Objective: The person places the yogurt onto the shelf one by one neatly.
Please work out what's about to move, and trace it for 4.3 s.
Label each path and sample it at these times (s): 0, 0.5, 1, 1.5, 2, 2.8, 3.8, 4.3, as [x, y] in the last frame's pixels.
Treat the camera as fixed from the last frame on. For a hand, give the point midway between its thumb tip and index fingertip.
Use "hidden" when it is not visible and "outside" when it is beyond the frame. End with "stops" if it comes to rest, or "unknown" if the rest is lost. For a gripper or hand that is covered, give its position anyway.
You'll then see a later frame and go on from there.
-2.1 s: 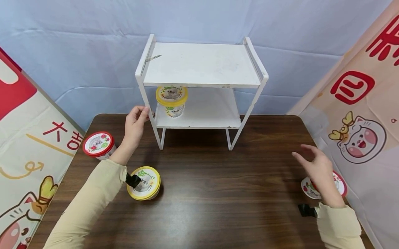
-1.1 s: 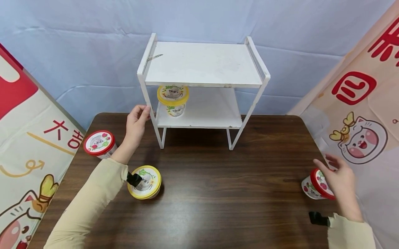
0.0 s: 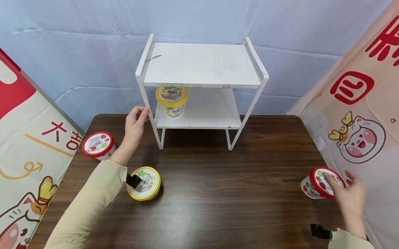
right hand: [343, 172] [347, 179] [341, 184] [335, 184] [331, 183] [333, 184] [329, 178] [323, 172]

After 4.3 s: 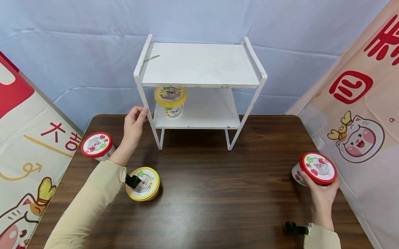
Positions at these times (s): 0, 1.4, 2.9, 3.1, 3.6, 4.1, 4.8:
right hand: [322, 172] [292, 158] [266, 158] [263, 158] [257, 158] [248, 159] [238, 160]

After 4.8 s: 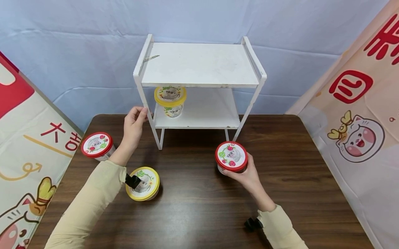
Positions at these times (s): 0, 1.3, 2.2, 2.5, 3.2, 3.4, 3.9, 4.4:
right hand: [238, 159] [224, 157] [219, 155] [219, 153] [220, 145] [220, 144] [221, 140] [222, 136]

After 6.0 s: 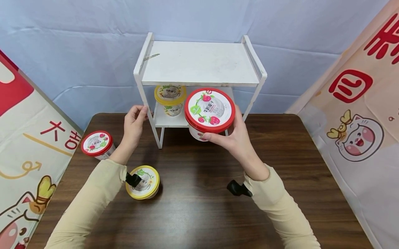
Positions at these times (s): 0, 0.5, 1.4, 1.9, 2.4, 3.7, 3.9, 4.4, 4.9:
right hand: [218, 116] [217, 109] [214, 95] [212, 87] [209, 78] [203, 54] [201, 52] [197, 45] [192, 43]

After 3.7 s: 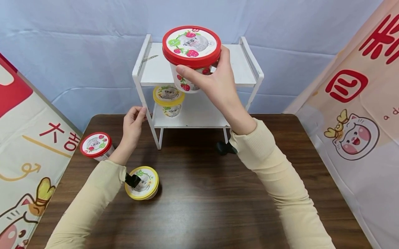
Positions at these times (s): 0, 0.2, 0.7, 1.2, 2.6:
right hand: [200, 56] [199, 53] [195, 47] [190, 45] [175, 40]

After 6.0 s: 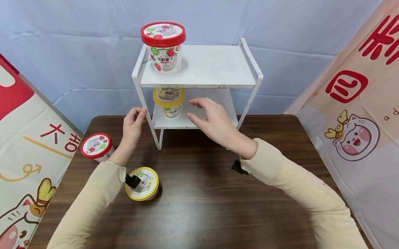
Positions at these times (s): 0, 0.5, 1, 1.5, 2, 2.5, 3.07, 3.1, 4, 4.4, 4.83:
right hand: [194, 109] [203, 120] [212, 126] [224, 127] [236, 127] [248, 123] [256, 118] [256, 118] [250, 113] stops

